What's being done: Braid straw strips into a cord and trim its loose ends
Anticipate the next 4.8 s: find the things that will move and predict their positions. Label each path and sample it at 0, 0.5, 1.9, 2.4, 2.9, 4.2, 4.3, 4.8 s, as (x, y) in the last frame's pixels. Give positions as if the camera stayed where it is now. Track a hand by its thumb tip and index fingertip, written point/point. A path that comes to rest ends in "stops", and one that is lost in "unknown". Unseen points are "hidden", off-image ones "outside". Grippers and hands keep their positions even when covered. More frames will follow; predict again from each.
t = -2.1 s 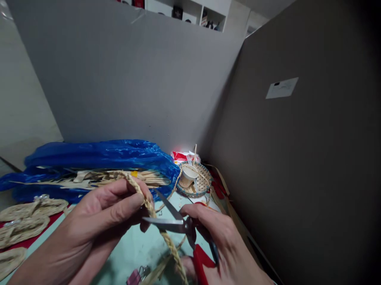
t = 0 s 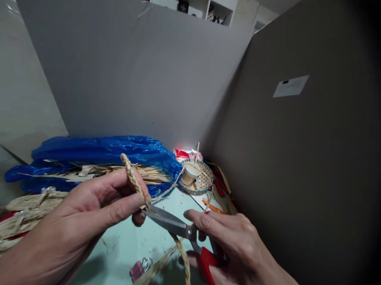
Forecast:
red-handled scissors: (191, 233) (190, 233) (194, 233) (194, 231) (196, 228) (224, 207) (218, 204) (219, 199)
braided straw cord: (148, 209) (148, 208) (147, 210) (148, 215) (147, 207) (165, 219) (174, 224) (181, 235)
left hand: (152, 190)/(144, 202) (150, 193)/(141, 200) (149, 191)/(140, 202) (147, 192)/(138, 210) (150, 187)/(143, 204) (162, 199)/(159, 215) (171, 204)/(169, 215) (187, 214)/(176, 236)
right hand: (197, 250)/(185, 220) (201, 247)/(186, 214) (208, 243)/(195, 212) (210, 235)/(194, 212) (205, 237)/(197, 209) (197, 223)/(202, 201) (193, 230)/(200, 199) (192, 216)/(205, 197)

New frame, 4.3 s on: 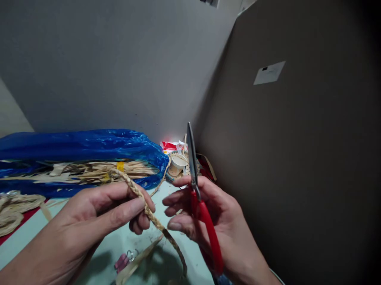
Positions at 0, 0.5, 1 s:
red-handled scissors: (195, 191) (198, 185) (177, 203)
braided straw cord: (151, 215) (159, 224) (156, 220)
left hand: (147, 195)/(147, 207) (165, 204)/(156, 226) (159, 201)/(152, 209)
right hand: (168, 219)/(179, 187) (170, 205)/(185, 185) (147, 251)/(166, 205)

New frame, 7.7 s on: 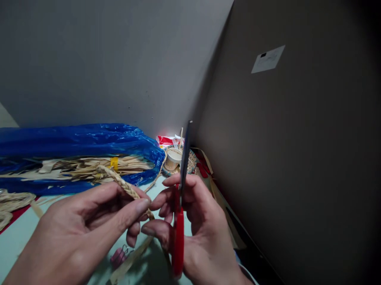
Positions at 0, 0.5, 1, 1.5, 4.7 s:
red-handled scissors: (180, 202) (174, 203) (181, 196) (179, 188) (166, 212)
braided straw cord: (148, 212) (145, 212) (143, 206) (136, 212) hidden
left hand: (145, 204)/(141, 203) (145, 185)/(146, 194) (145, 195)/(142, 205) (133, 188)/(131, 200) unknown
right hand: (142, 230)/(165, 185) (130, 234)/(159, 189) (140, 223)/(170, 188) (146, 219)/(166, 185) (185, 211)/(168, 193)

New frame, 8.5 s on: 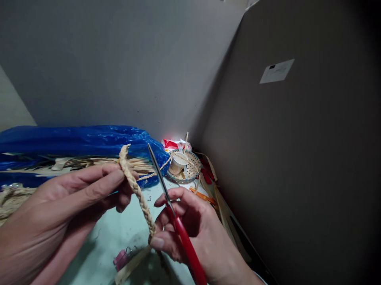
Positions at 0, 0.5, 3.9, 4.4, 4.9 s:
red-handled scissors: (171, 209) (168, 212) (182, 202) (179, 198) (202, 189)
braided straw cord: (145, 210) (142, 211) hidden hidden (161, 200)
left hand: (132, 179)/(128, 170) (145, 188)/(147, 173) unknown
right hand: outside/(162, 206) (132, 272)/(159, 211) (194, 207)/(184, 180) (190, 202)/(178, 183) (175, 203)/(180, 180)

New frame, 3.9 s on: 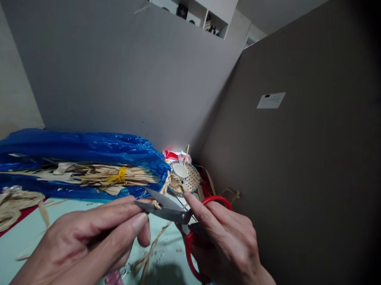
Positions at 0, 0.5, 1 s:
red-handled scissors: (185, 217) (181, 213) (204, 205)
right hand: (195, 223)/(187, 195) (192, 218)/(182, 197) (178, 217)/(183, 194)

